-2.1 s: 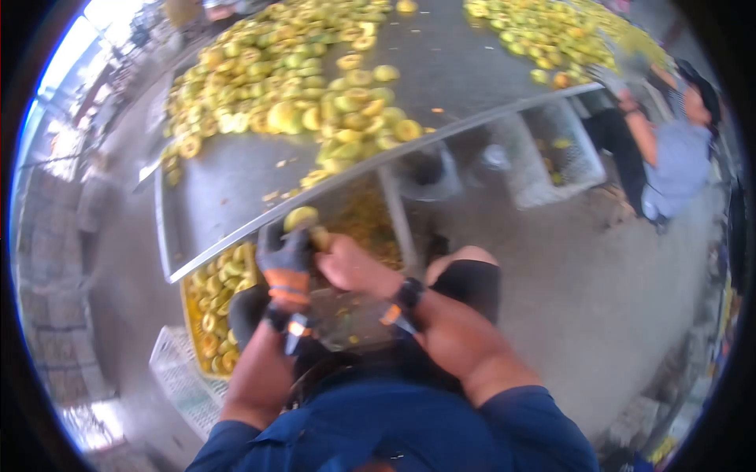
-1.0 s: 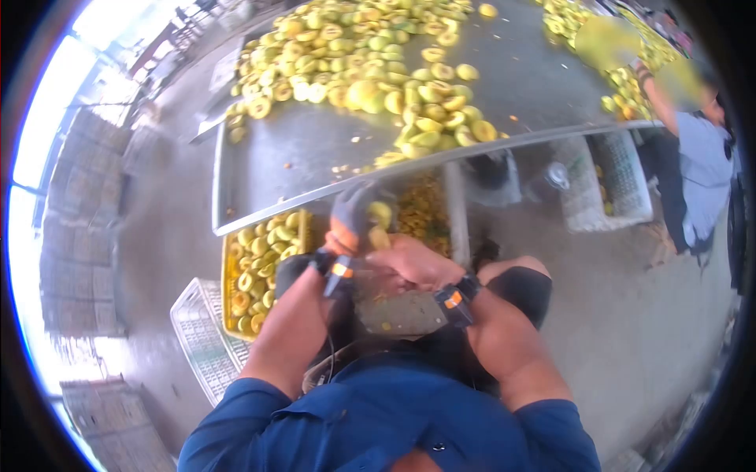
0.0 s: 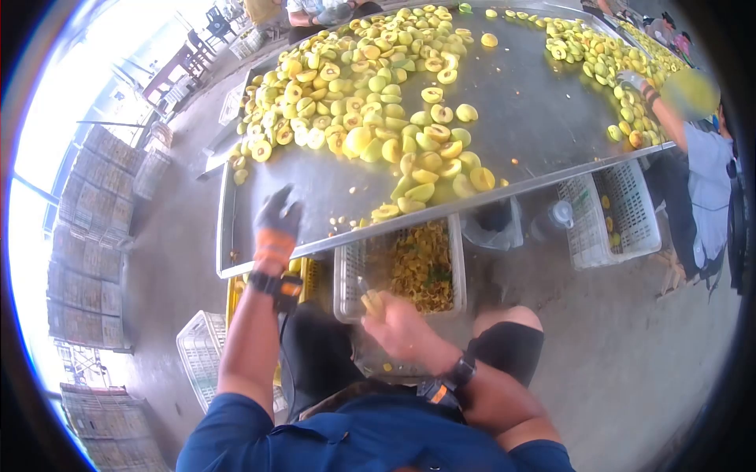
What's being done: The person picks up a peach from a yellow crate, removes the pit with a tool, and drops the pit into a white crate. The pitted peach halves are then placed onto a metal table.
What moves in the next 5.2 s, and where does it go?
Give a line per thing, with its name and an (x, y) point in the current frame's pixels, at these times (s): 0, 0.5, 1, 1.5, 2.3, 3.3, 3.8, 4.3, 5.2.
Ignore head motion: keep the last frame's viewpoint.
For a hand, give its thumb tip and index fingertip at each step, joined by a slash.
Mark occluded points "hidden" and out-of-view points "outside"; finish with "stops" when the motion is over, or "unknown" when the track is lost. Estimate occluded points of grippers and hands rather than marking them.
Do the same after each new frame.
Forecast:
wooden-handled pitting tool: (370, 300) (380, 293) (385, 278) (372, 290) (363, 302) (367, 289) (366, 289) (379, 272) (390, 273)
yellow peach half: (358, 142) (349, 172) (360, 265) (356, 276) (365, 270) hidden hidden hidden hidden
yellow peach half: hidden hidden (338, 159) (338, 159) (338, 159) (338, 159) (338, 159) (347, 183) (377, 261)
left hand: (298, 206)/(288, 188) (345, 179)/(350, 154) (342, 266)/(363, 239) (352, 270)/(354, 247) (360, 261)/(359, 244) (252, 298)/(248, 300) (304, 174)/(299, 165) (347, 190)/(348, 172) (374, 267)/(376, 248)
right hand: (366, 317)/(372, 311) (374, 306)/(380, 302) (373, 297)/(371, 290) (364, 308)/(363, 297) (355, 325)/(364, 331) (357, 304)/(365, 307) (355, 303)/(362, 300) (372, 285)/(381, 281) (388, 291)/(392, 287)

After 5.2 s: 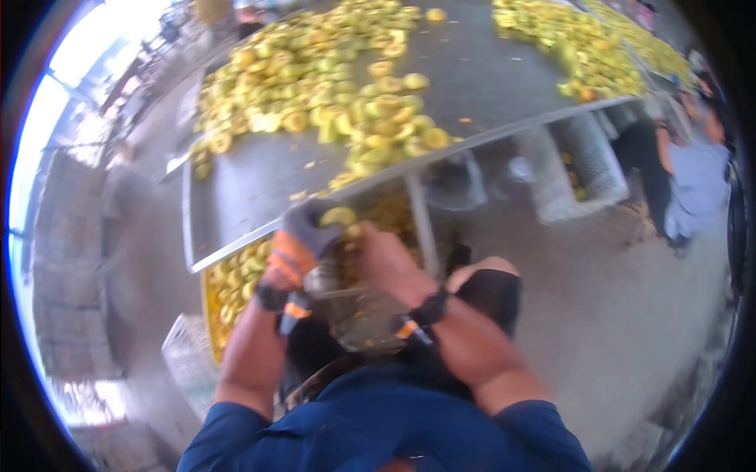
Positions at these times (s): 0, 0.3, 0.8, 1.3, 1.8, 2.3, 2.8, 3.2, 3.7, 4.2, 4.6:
wooden-handled pitting tool: (353, 232) (352, 246) (343, 244) (335, 254) (349, 261) hidden hidden hidden hidden (382, 218) (338, 261)
yellow peach half: (338, 218) (339, 229) (332, 227) (332, 233) (242, 245) hidden hidden hidden hidden hidden hidden
yellow peach half: (343, 181) (343, 181) (343, 181) (343, 181) (343, 181) (343, 181) (343, 181) (343, 181) (359, 171) (346, 228) (298, 267)
left hand: (336, 226)/(336, 208) (328, 229)/(335, 214) (317, 210)/(321, 200) (322, 212)/(333, 207) (235, 237)/(236, 226) (241, 316)/(243, 311) (216, 295)/(215, 295) (282, 161)/(280, 154) (351, 156)/(348, 148) (326, 231)/(335, 210) (301, 261)/(295, 247)
right hand: (353, 250)/(357, 247) (342, 266)/(339, 271) (336, 262)/(329, 263) (328, 277)/(335, 283) (350, 277)/(360, 277) (514, 291)/(514, 300) (468, 323)/(471, 330) (473, 311)/(475, 319) (524, 263)/(521, 271) (371, 236)/(371, 224) (330, 284)/(334, 277)

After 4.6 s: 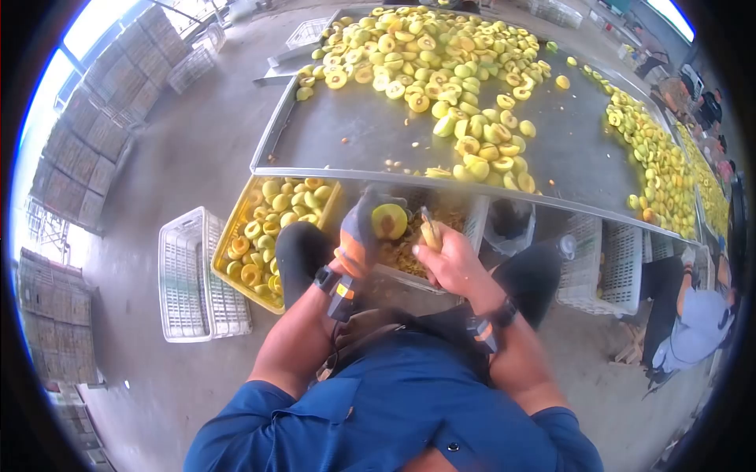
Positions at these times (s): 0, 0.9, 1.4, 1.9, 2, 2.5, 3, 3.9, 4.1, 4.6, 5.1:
wooden-handled pitting tool: (431, 234) (415, 241) (419, 234) (429, 214) (427, 217) (432, 249) (435, 248) (439, 257) (435, 252) (411, 214) (428, 208)
yellow crate of peach halves: (272, 234) (272, 234) (272, 234) (272, 234) (272, 234) (270, 233) (270, 234) (283, 248) (283, 262) (295, 260) (295, 260)
yellow peach half: (389, 221) (405, 228) (413, 217) (406, 189) (389, 187) hidden hidden hidden hidden hidden hidden
left hand: (394, 217)/(395, 202) (396, 215)/(401, 204) (406, 193)/(411, 192) (411, 184)/(414, 174) (389, 180)/(393, 168) (237, 256)/(237, 251) (239, 282)/(235, 281) (281, 325)/(281, 323) (285, 344)/(285, 343) (223, 226)/(213, 216) (339, 79)/(332, 69)
right hand: (415, 249)/(417, 245) (407, 257)/(406, 252) (406, 249)/(410, 257) (424, 231)/(431, 235) (422, 234)/(430, 239) (428, 260)/(433, 262) (432, 260)/(434, 259) (436, 268)/(441, 269) (432, 266)/(439, 269) (406, 229)/(415, 229) (420, 211)/(429, 217)

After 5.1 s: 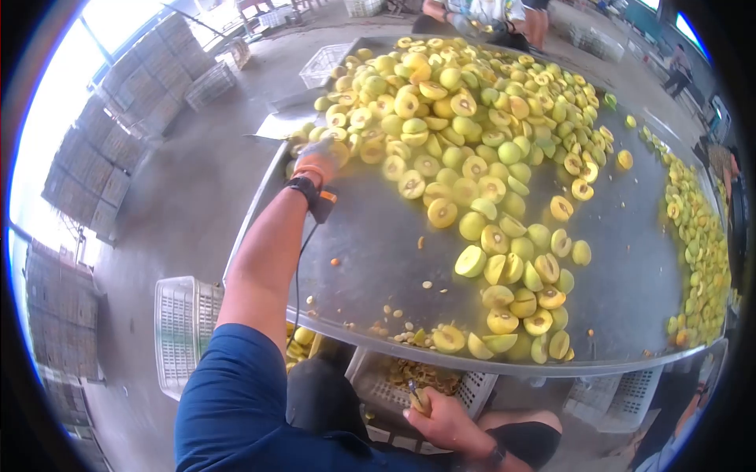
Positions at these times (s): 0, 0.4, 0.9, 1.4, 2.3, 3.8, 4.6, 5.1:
wooden-handled pitting tool: (419, 401) (425, 390) (440, 398) (437, 401) (416, 398) (410, 404) (453, 403) (461, 407)
yellow crate of peach halves: (301, 348) (301, 348) (301, 348) (301, 348) (301, 348) (273, 361) (261, 354) (261, 354)
yellow peach half: (335, 153) (357, 221) (421, 368) (429, 375) (411, 369) hidden hidden hidden
yellow peach half: (448, 339) (448, 339) (448, 339) (448, 339) (448, 339) (448, 339) (450, 334) (453, 384)
left hand: (337, 157)/(329, 140) (361, 230)/(357, 205) (422, 382)/(414, 364) (430, 389)/(417, 376) (401, 358)/(401, 339) (217, 308)/(217, 302) (451, 345)/(450, 319) (458, 399)/(449, 385)
right hand: (405, 412)/(419, 408) (412, 404)/(422, 396) (425, 412)/(427, 396) (420, 416)/(413, 407) (403, 409)/(402, 402) (406, 416)/(417, 409) (446, 416)/(453, 408) (452, 423)/(459, 412)

